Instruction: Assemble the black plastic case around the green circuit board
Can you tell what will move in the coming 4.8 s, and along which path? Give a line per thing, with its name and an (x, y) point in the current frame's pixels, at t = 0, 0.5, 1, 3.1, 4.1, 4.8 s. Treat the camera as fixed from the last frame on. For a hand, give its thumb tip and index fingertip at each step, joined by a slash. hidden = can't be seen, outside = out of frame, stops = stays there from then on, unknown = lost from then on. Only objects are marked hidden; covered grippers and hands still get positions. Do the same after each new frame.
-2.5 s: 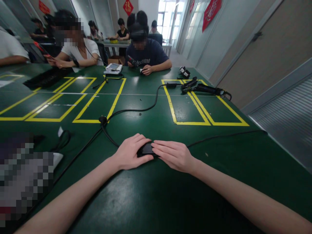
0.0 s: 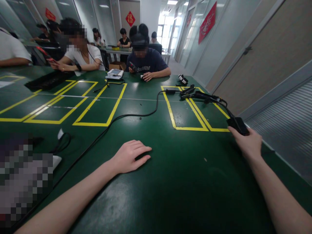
black plastic case top half: (238, 125) (232, 125) (227, 125) hidden (155, 148) (156, 145)
black plastic case bottom half: (236, 129) (229, 130) (223, 131) hidden (154, 174) (154, 175)
green circuit board with black cable: hidden hidden (225, 128) hidden (157, 163) (155, 161)
left hand: (149, 156)/(153, 151) (150, 156)/(153, 152) (149, 156)/(151, 153) (150, 157)/(150, 156) (154, 174)/(153, 160) (153, 180)/(157, 150)

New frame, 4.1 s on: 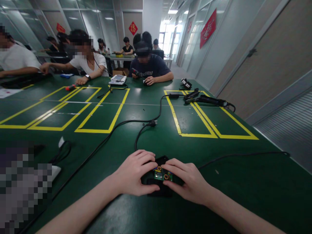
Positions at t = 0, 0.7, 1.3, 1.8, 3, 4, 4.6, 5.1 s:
black plastic case top half: (161, 160) (163, 156) (161, 154) (161, 154) (161, 154) (161, 154) (161, 154) (162, 151)
black plastic case bottom half: (160, 190) (160, 190) (161, 183) (161, 183) (161, 183) (160, 172) stops
green circuit board with black cable: (162, 174) (160, 172) (159, 169) (158, 163) (161, 174) (160, 166) stops
left hand: (160, 187)/(158, 170) (159, 195)/(162, 159) (150, 166)/(152, 162) (150, 161)/(152, 156) (147, 158)/(133, 167) (146, 157)/(139, 166) (146, 155)/(149, 151) (148, 156)/(152, 144)
right hand: (165, 181)/(160, 171) (165, 175)/(158, 164) (166, 173)/(160, 164) (167, 170)/(161, 157) (178, 162)/(186, 174) (174, 163)/(171, 166) (172, 162)/(167, 156) (172, 162)/(163, 147)

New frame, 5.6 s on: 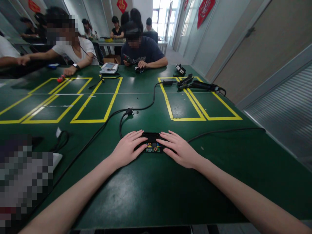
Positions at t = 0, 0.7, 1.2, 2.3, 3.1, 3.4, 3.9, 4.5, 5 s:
black plastic case top half: (152, 136) (153, 135) (153, 137) (154, 146) (155, 146) (155, 146) (157, 146) (157, 147) (156, 148)
left hand: (146, 146)/(148, 139) (146, 146)/(147, 128) (146, 147)/(148, 130) (148, 153)/(144, 156) (148, 151)/(154, 143) (150, 153)/(154, 146) (150, 153)/(157, 147) (150, 153)/(154, 148) (150, 154)/(153, 147)
right hand: (163, 148)/(155, 141) (166, 147)/(157, 138) (167, 148)/(158, 141) (163, 154)/(157, 146) (163, 150)/(158, 144) (162, 152)/(157, 141) (162, 154)/(158, 143) stops

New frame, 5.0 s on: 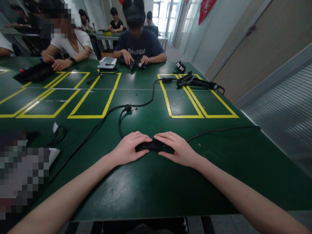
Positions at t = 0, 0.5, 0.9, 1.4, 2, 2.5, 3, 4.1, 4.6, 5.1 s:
black plastic case top half: (154, 144) (152, 148) (154, 148) (150, 148) (152, 143) (153, 148) (150, 149) (231, 103) hidden hidden
black plastic case bottom half: (154, 150) (152, 153) (154, 153) (150, 153) (152, 148) (153, 152) (150, 153) (229, 107) hidden hidden
left hand: (148, 150)/(151, 143) (152, 154)/(153, 144) (153, 154)/(153, 144) (157, 155)/(147, 151) (154, 151)/(144, 147) (155, 154)/(145, 149) (155, 155)/(147, 149) (151, 152)/(156, 144) (149, 151)/(154, 146) (149, 151)/(154, 147)
right hand: (158, 153)/(152, 138) (156, 156)/(152, 144) (157, 157)/(153, 145) (163, 155)/(154, 153) (164, 151)/(169, 155) (158, 156)/(155, 145) (156, 157)/(149, 144) (221, 106)/(229, 100) unknown

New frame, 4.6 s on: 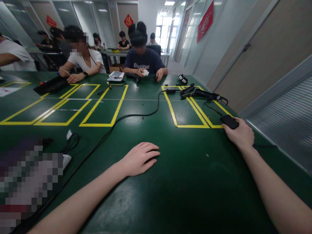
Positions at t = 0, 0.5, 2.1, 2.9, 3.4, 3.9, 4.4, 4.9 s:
black plastic case top half: hidden hidden (209, 121) (166, 151) (164, 145) (165, 146) (164, 144) (165, 142)
black plastic case bottom half: hidden hidden (205, 127) (171, 170) (170, 169) (170, 168) (171, 168) (168, 161)
green circuit board with black cable: hidden hidden (211, 126) (169, 161) (169, 156) (168, 157) (166, 154) (165, 151)
left hand: (156, 160)/(161, 156) (156, 160)/(161, 156) (156, 161)/(161, 156) (162, 172)/(161, 155) (163, 173)/(159, 145) (158, 157)/(158, 155) (157, 155)/(156, 153) (154, 151)/(154, 150)

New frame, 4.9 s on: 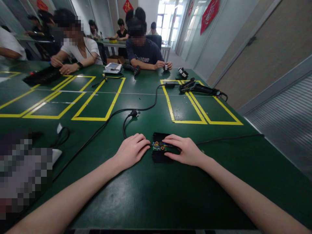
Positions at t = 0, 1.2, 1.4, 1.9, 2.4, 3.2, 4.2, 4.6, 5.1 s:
black plastic case bottom half: (162, 157) (159, 151) (159, 151) (159, 151) (159, 151) (159, 148) (158, 150) stops
green circuit board with black cable: (160, 146) (157, 140) (156, 139) (155, 143) (158, 149) stops
left hand: (149, 146)/(149, 144) (146, 140)/(148, 139) (145, 138)/(147, 137) (143, 137)/(143, 141) (144, 147)/(146, 148) (147, 146)/(149, 145) (150, 151)/(150, 149) (154, 157)/(155, 136) (150, 152)/(151, 140)
right hand: (165, 152)/(160, 143) (165, 140)/(162, 133) (171, 139)/(175, 142) (171, 140)/(178, 149) (174, 146)/(180, 154) (172, 148)/(167, 148) (168, 144)/(166, 143) (166, 146)/(159, 138) (167, 143)/(164, 133)

